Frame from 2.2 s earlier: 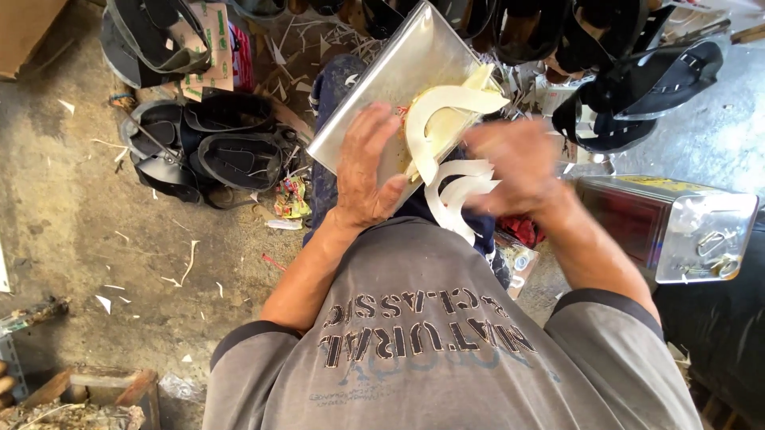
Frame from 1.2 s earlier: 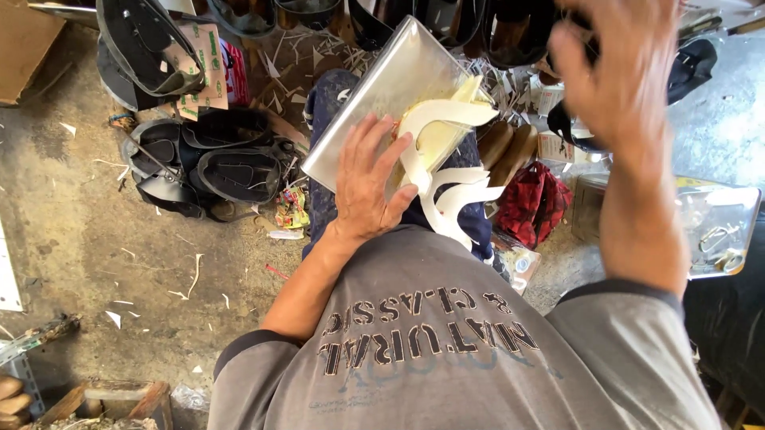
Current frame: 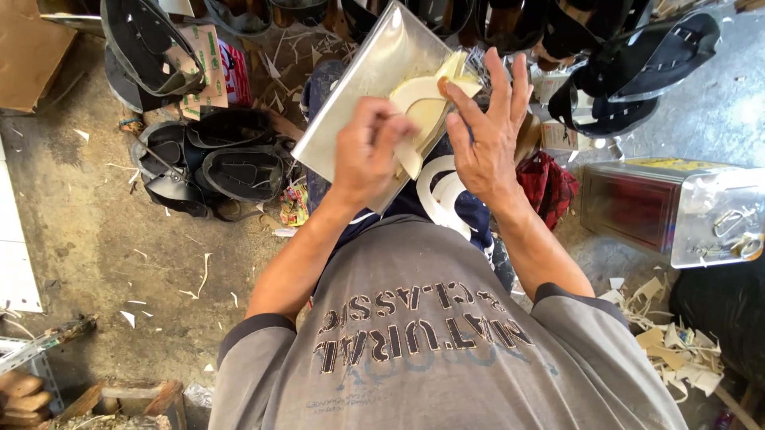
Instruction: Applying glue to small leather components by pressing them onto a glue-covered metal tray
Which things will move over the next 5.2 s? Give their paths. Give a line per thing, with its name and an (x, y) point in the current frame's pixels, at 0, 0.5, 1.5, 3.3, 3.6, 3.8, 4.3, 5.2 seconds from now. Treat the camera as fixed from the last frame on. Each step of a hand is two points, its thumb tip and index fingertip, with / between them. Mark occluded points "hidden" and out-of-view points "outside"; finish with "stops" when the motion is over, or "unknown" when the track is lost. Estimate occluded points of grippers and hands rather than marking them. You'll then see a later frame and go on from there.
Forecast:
left hand: (403, 119)/(405, 121) (380, 151)/(367, 111) (398, 159)/(393, 113) (351, 149)/(348, 149) (331, 163)/(354, 156) (328, 162)/(357, 141) stops
right hand: (453, 111)/(440, 85) (447, 114)/(443, 79) (450, 135)/(465, 86) unknown

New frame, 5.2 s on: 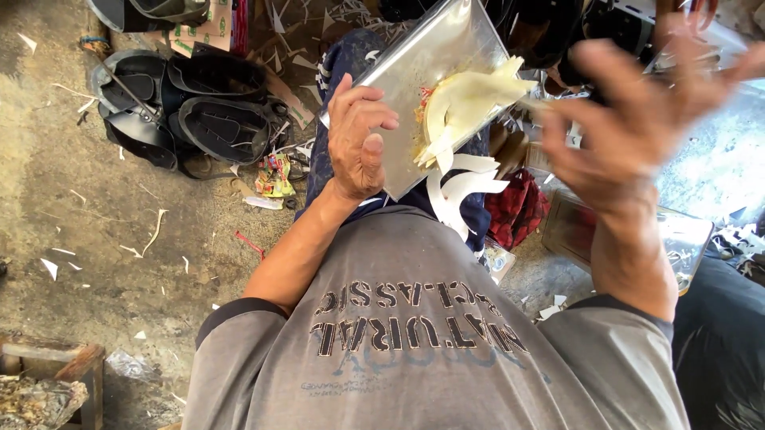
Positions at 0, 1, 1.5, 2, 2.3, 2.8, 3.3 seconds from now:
curved white leather strip: (455, 190) (451, 93) (448, 90) (451, 89) (454, 86) (458, 82) (452, 85)
left hand: (370, 140)/(392, 127) (440, 158)/(438, 119) (433, 156)/(425, 100) (435, 147)/(432, 103) (441, 149)/(437, 108) stops
right hand: (548, 92)/(556, 111) (529, 96)/(563, 55) unknown

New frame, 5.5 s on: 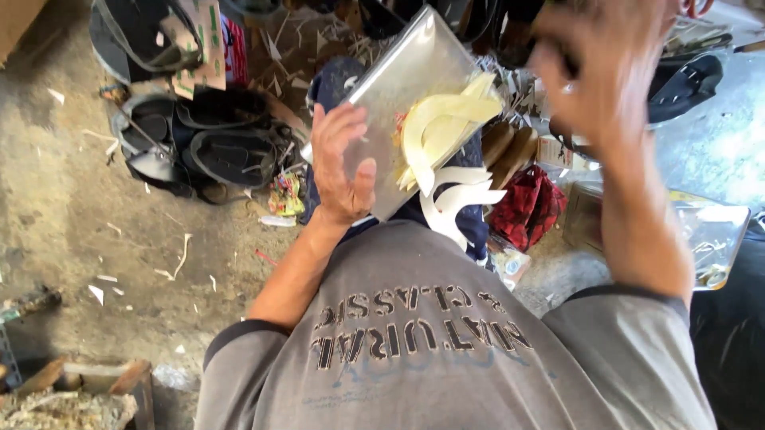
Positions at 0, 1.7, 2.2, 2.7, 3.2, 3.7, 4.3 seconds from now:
wide pointed white leather piece: hidden hidden hidden hidden (486, 133) (428, 180) (440, 138)
left hand: (365, 160)/(363, 127) (373, 153)/(370, 117) (378, 155)/(375, 118) (378, 159)/(373, 123) (413, 194)/(400, 155) (425, 207)/(417, 173) (404, 182)/(398, 161)

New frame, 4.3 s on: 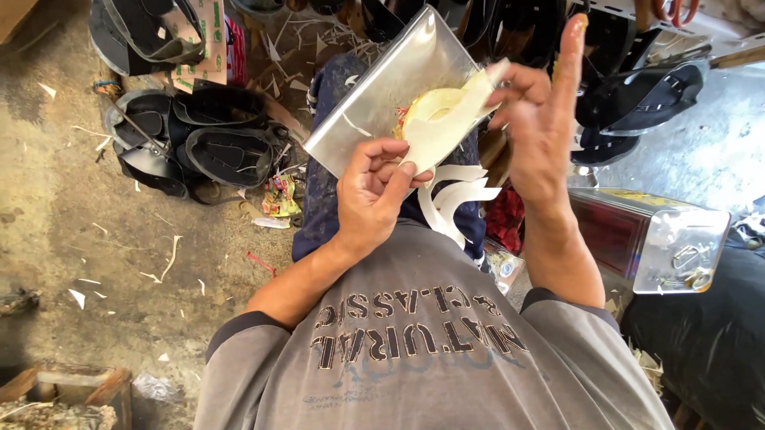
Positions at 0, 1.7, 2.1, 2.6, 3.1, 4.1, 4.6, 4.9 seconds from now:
left hand: (409, 168)/(403, 148) (438, 198)/(442, 137) (442, 198)/(445, 143) (441, 196)/(444, 142) (433, 190)/(434, 145) (400, 187)/(389, 131) (400, 188)/(393, 124) (398, 183)/(387, 124)

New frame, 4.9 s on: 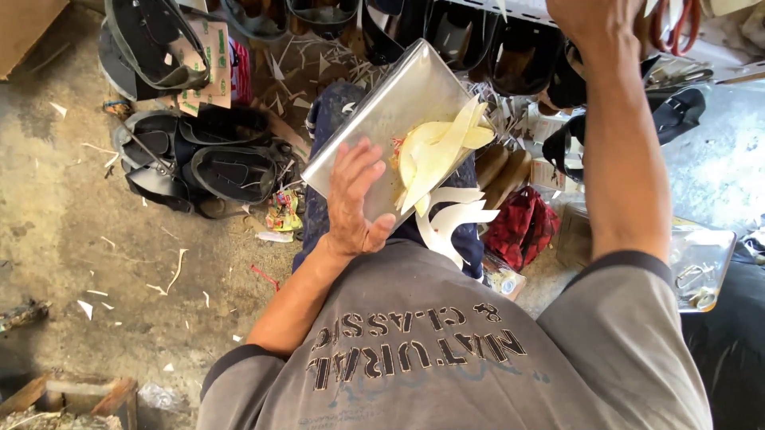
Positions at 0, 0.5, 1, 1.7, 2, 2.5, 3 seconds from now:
wide pointed white leather piece: (439, 156) (439, 156) (439, 156) (439, 156) (439, 156) (441, 160) (505, 209)
left hand: (395, 219)/(385, 161) (397, 218)/(388, 167) (389, 220)/(383, 169) (383, 222)/(378, 170) (383, 222)/(380, 169) (370, 226)/(373, 178) (369, 225)/(371, 179)

